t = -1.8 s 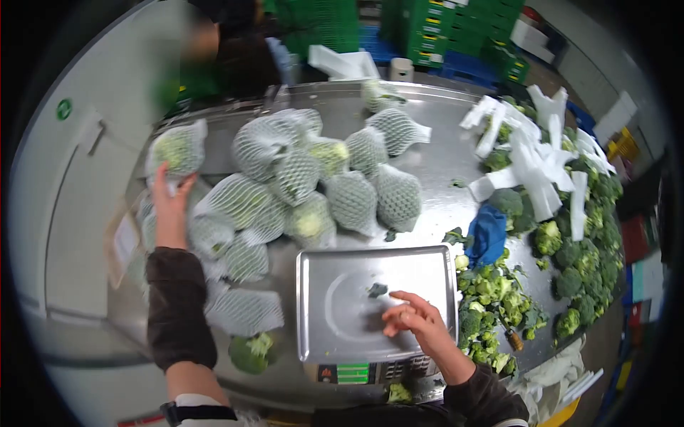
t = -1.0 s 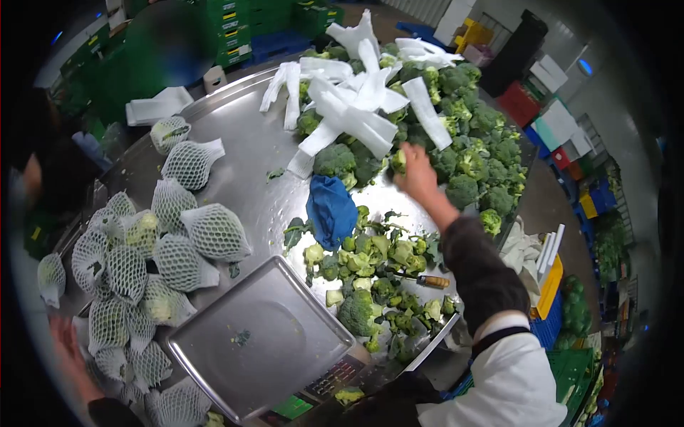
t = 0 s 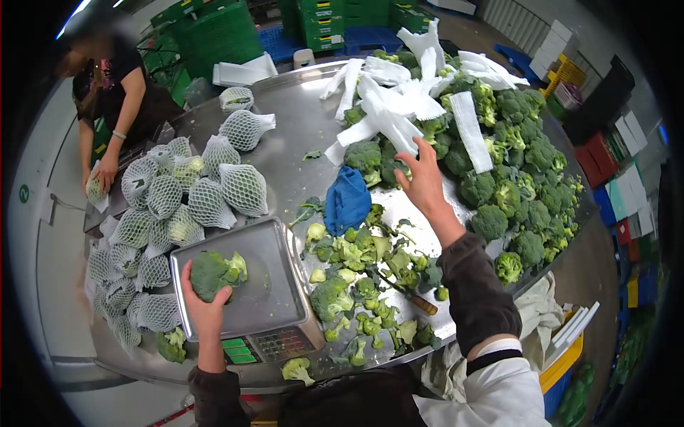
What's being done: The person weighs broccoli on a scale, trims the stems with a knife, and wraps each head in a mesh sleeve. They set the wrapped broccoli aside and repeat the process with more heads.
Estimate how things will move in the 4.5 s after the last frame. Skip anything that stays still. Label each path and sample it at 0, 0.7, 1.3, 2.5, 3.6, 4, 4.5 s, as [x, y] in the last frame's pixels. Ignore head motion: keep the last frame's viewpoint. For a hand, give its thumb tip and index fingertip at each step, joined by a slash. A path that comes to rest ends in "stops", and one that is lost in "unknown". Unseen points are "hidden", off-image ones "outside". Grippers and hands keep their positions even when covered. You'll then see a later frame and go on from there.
white foam mesh sleeve: [398, 128] [320, 304] [309, 347] [193, 372] [205, 353] [209, 354] [213, 354]
left hand: [228, 292]/[194, 263] [308, 320]/[307, 302] [298, 359]/[298, 342] [196, 355]/[191, 361] [212, 338]/[207, 340] [216, 341]/[211, 343] [220, 342]/[214, 343]
right hand: [400, 174]/[402, 158] [352, 367]/[344, 366] [356, 341]/[357, 317] [361, 330]/[356, 312] [417, 291]/[415, 280] [446, 269]/[449, 249] [433, 265]/[426, 253]

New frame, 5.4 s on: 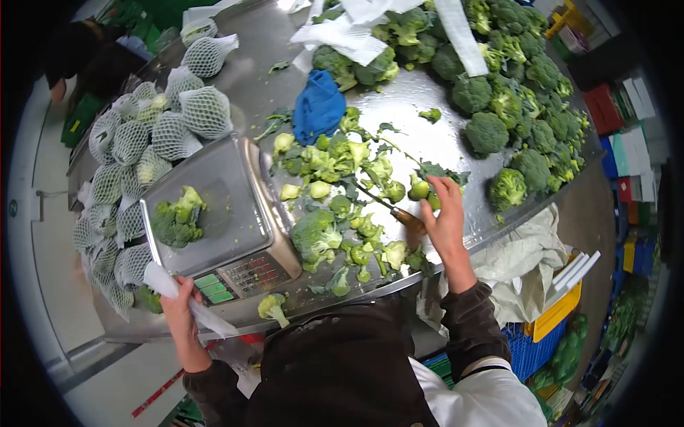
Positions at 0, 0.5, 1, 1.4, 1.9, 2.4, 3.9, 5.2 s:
white foam mesh sleeve: [182, 296] [183, 294] [198, 306] [259, 301] [258, 294] [264, 289] [277, 271] [304, 255]
light green broccoli head: [316, 236] [316, 236] [316, 236] [316, 236] [316, 236] [332, 238] [333, 257] [332, 248]
bunch of broccoli stem trimmings: [342, 156] [356, 159] [384, 149] stops
left hand: [187, 281]/[183, 283] [191, 280]/[188, 282] [209, 292]/[207, 294] [270, 311]/[260, 302] [269, 304]/[258, 291] [279, 298]/[271, 289] [296, 265]/[297, 250] [333, 268]/[316, 241]
right hand: [426, 202]/[429, 181] [318, 172]/[310, 152] [366, 187]/[366, 164] [372, 254]/[372, 234] [343, 258]/[338, 224] [356, 220]/[344, 208] [353, 230]/[317, 247] [347, 258]/[345, 242]

